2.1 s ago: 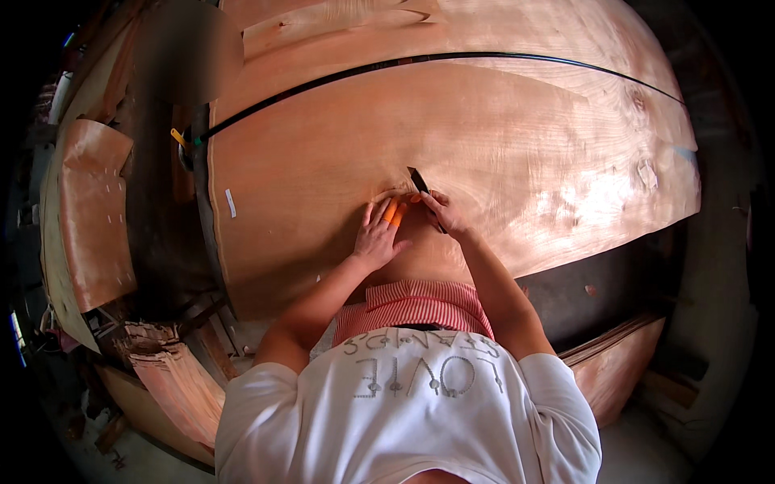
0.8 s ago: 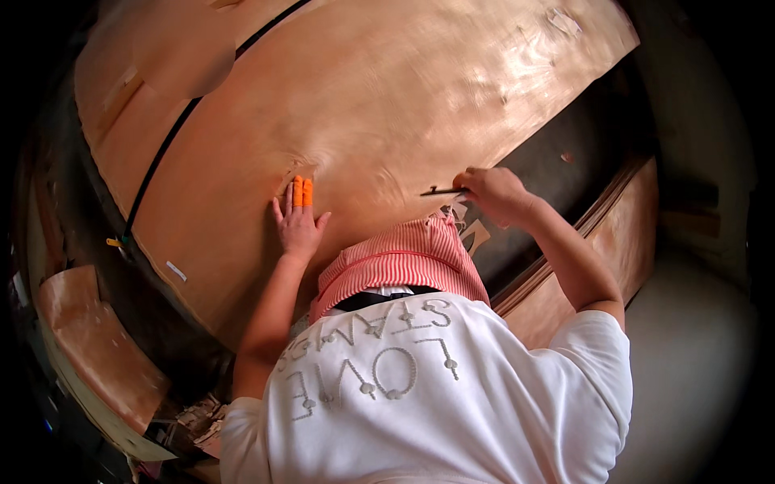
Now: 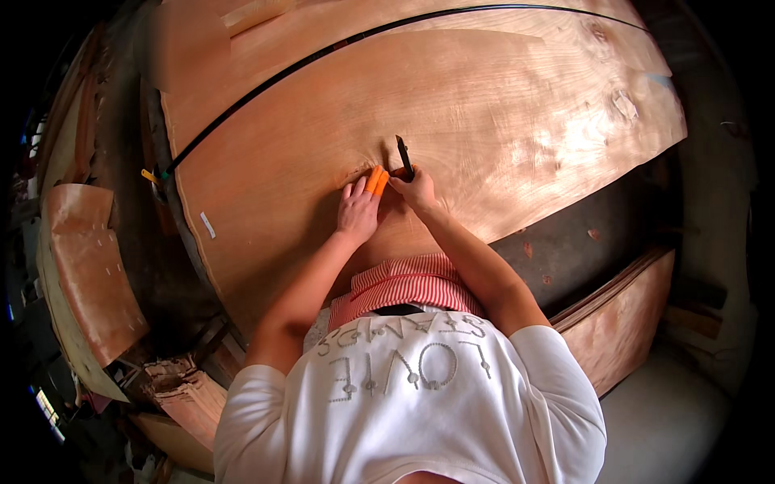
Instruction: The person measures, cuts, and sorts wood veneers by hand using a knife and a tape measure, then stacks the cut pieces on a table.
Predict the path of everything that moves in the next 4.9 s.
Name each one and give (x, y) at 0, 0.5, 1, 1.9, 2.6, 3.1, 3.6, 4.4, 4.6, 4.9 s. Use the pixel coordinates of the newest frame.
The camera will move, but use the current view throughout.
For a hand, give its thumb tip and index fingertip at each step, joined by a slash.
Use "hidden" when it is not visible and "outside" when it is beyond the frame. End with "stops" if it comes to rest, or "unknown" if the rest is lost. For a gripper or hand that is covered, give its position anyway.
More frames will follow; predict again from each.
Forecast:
black utility knife: (404, 159) (477, 187) (735, 205) hidden hidden (651, 157) (551, 153) (364, 162) (360, 163) (375, 176)
white tape strip: hidden hidden hidden hidden (738, 152) (665, 162) (516, 193) (382, 204) (378, 206) (393, 171)
left hand: (384, 209)/(379, 182) (392, 222)/(396, 192) (395, 249)/(399, 236) (387, 246)/(383, 238) (387, 234)/(382, 230) (379, 227)/(375, 223) (362, 216)/(352, 189) (359, 209)/(345, 185) (359, 208)/(345, 181) (364, 216)/(359, 184)
right hand: (392, 180)/(400, 177) (466, 196)/(463, 197) (724, 182)/(728, 182) unknown

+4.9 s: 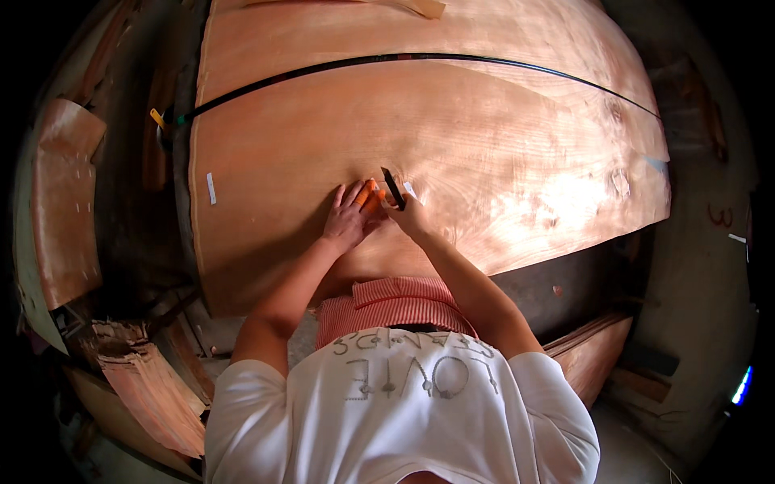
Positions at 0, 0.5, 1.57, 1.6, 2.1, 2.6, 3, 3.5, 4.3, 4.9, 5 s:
black utility knife: (394, 190) (413, 197) (379, 315) (377, 320) (333, 338) (227, 263) (194, 200) (170, 133) (199, 78) (248, 21) (243, 31)
white tape strip: (409, 190) (408, 188) (361, 316) (362, 319) (315, 338) (208, 260) (174, 198) (148, 134) (177, 60) (225, 8) (225, 9)
left hand: (377, 225)/(382, 194) (372, 240)/(388, 206) (270, 328)/(254, 312) (271, 334)/(257, 316) (234, 352)/(224, 335) (156, 329)/(153, 315) (133, 279)/(134, 267) (113, 194)/(118, 187) (200, 23)/(213, 8) (205, 32)/(223, 12) (207, 31)/(226, 12)
right hand: (384, 206)/(393, 204) (407, 212)/(414, 205) (369, 315)/(367, 317) (368, 319)/(366, 320) (325, 334)/(322, 333) (220, 257)/(217, 255) (188, 197)/(186, 197) (165, 138)/(164, 142) (189, 79)/(195, 80) (235, 27)/(240, 34) (231, 37)/(236, 42)

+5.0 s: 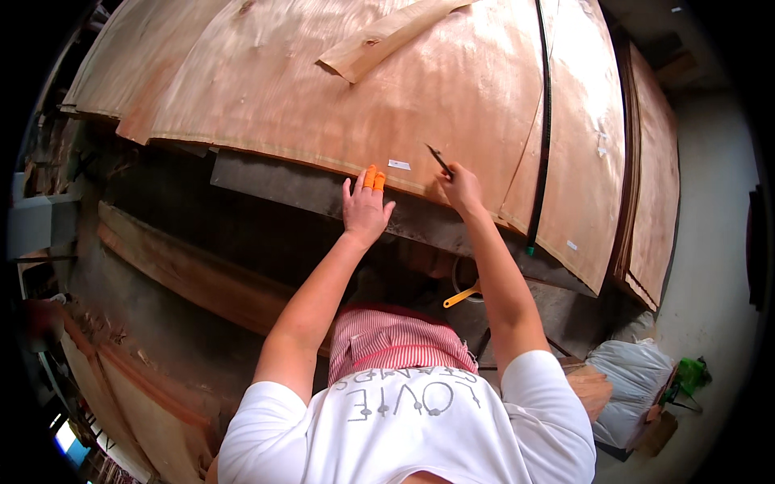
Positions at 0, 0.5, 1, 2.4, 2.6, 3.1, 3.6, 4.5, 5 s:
black utility knife: (440, 161) (535, 242) (540, 216) (590, 259) (587, 264) (587, 265) (624, 281) (667, 314) (680, 310)
long black measuring rod with green tip: (547, 97) (547, 97) (552, 108) (532, 263) (534, 260) (555, 274) (603, 309) (662, 327) (674, 323)
large patched veneer sheet: (590, 121) (590, 121) (590, 121) (587, 142) (590, 150) (599, 165) (626, 177) (655, 201) (666, 211)
left hand: (396, 204)/(382, 171) (419, 201)/(408, 168) (526, 247)/(518, 230) (539, 281)/(535, 284) (541, 276)/(537, 282) (563, 290)/(556, 290) (578, 308)/(573, 301) (612, 262)/(599, 261) (621, 250)/(613, 256)
right hand: (440, 177)/(448, 174) (529, 244)/(526, 239) (548, 221)/(544, 211) (587, 266)/(584, 262) (583, 272)/(580, 267) (583, 273)/(582, 267) (616, 284)/(613, 283) (667, 310)/(666, 312) (676, 309)/(676, 307)

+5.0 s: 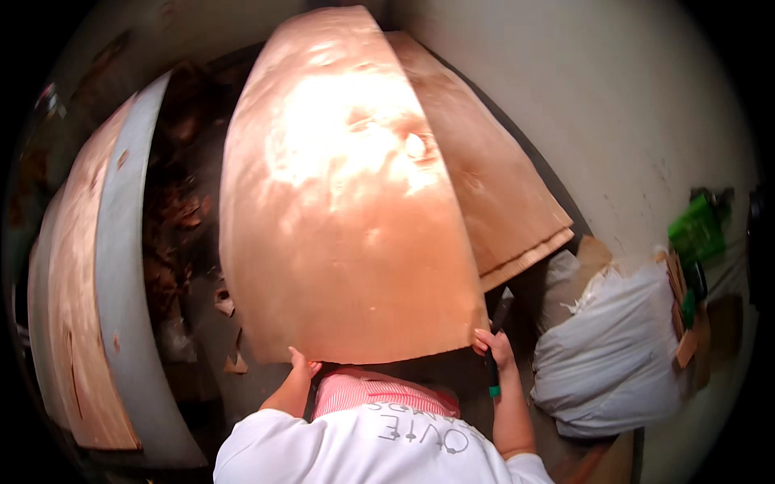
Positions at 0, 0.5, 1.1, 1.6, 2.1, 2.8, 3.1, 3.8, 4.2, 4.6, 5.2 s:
black utility knife: (500, 315) (572, 256) (574, 217) (570, 210) (554, 214) (542, 223) (541, 225) (539, 237) (546, 253) (588, 265) (538, 245)
long black measuring rod with green tip: (492, 369) (563, 302) (577, 255) (575, 246) (569, 246) (557, 250) (554, 253) (551, 263) (567, 251) (581, 240) (504, 186)
large patched veneer sheet: (339, 188) (456, 172) (468, 145) (469, 142) (440, 190) (412, 203) (414, 206) (453, 215) (472, 202) (460, 194) (474, 188)
left hand: (291, 345)/(308, 350) (351, 340)/(358, 337) (406, 304)/(406, 302) (421, 292)/(423, 295) (433, 290)/(436, 292) (412, 303)/(414, 307) (411, 305)/(413, 307) (426, 296)/(432, 303) (421, 299)/(428, 305) (455, 287)/(458, 295) (489, 271)/(479, 279)
right hand: (478, 330)/(477, 326) (560, 271)/(562, 272) (569, 226)/(568, 224) (568, 216)/(567, 213) (551, 221)/(554, 213) (539, 231)/(544, 223) (538, 233)/(542, 224) (538, 242)/(543, 238) (543, 254)/(548, 253) (585, 266)/(588, 267) (541, 248)/(541, 248)

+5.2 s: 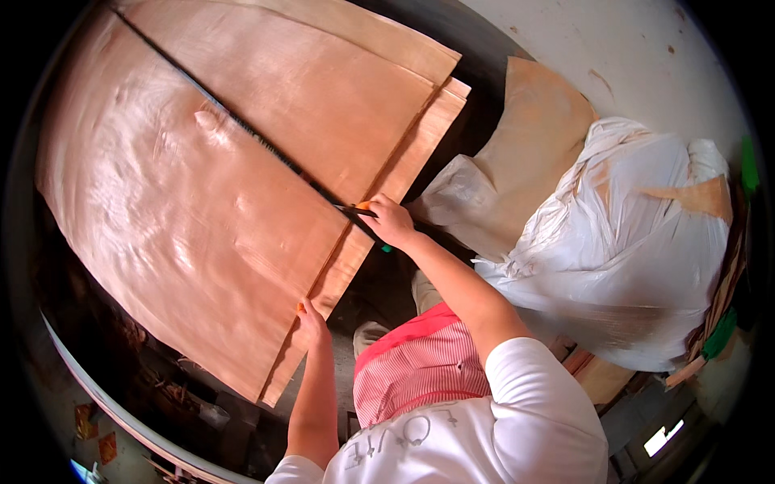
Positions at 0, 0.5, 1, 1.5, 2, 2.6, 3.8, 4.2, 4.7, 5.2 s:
black utility knife: (357, 211) (404, 145) (408, 146) (398, 144) (398, 153) (373, 232) (368, 395) (260, 446) (217, 447) (188, 446)
long black measuring rod with green tip: (242, 125) (238, 133) (238, 133) (238, 133) (238, 133) (216, 113) (126, 373) (153, 426) (161, 440) (145, 441)
large patched veneer sheet: (212, 169) (212, 169) (223, 166) (222, 170) (206, 170) (95, 349) stops
left hand: (303, 298)/(304, 301) (293, 306)/(303, 307) (272, 307)/(293, 302) (270, 310)/(296, 309) (277, 299)/(296, 301) (326, 322)/(326, 317) (325, 432)/(324, 426) (317, 450)/(317, 444) (306, 455)/(310, 450) (262, 475)/(264, 471)
right hand: (365, 215)/(368, 208) (390, 151)/(390, 147) (389, 148)/(394, 151) (383, 151)/(387, 155) (390, 155)/(398, 168) (370, 240)/(381, 234) (365, 398)/(378, 397) (262, 448)/(274, 445) (221, 449)/(229, 447) (190, 448)/(197, 447)

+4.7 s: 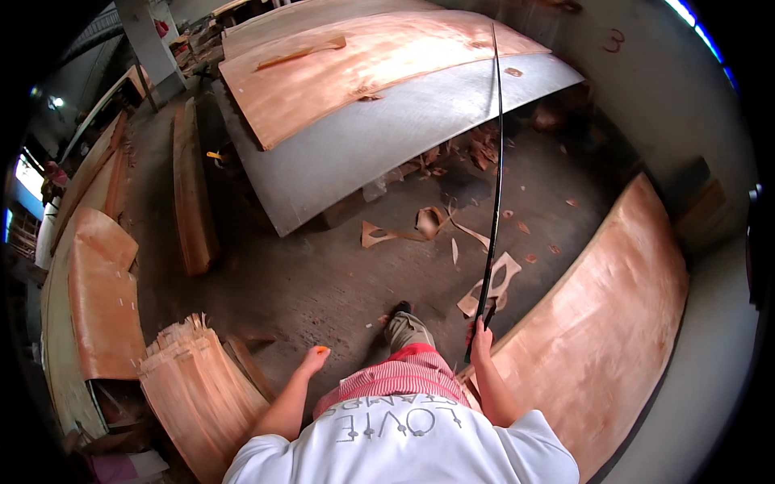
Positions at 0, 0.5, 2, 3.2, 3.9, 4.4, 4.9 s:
black utility knife: (488, 317) (472, 209) (440, 139) (421, 141) (399, 160) (352, 141) (421, 183)
long black measuring rod with green tip: (500, 169) (480, 101) (446, 61) (424, 58) (416, 71) (398, 59) (398, 59)
large veneer sheet with knots: (369, 58) (369, 58) (354, 95) (374, 92) stops
narrow veneer strip with cut-out hole: (300, 53) (300, 53) (300, 53) (300, 53) (301, 61) (315, 46) (359, 45)
white tape strip: hidden (243, 74) (246, 96) hidden hidden hidden (271, 108)
left hand: (328, 350)/(324, 351) (320, 238)/(316, 239) (311, 188)/(312, 195) (279, 93)/(270, 86) (288, 88)/(287, 89) (270, 111)/(270, 106) (321, 87)/(319, 91)
right hand: (480, 316)/(470, 327) (468, 208)/(457, 216) (435, 141)/(427, 148) (414, 145)/(410, 152) (399, 156)/(396, 162) (351, 147)/(351, 148) (415, 185)/(415, 189)

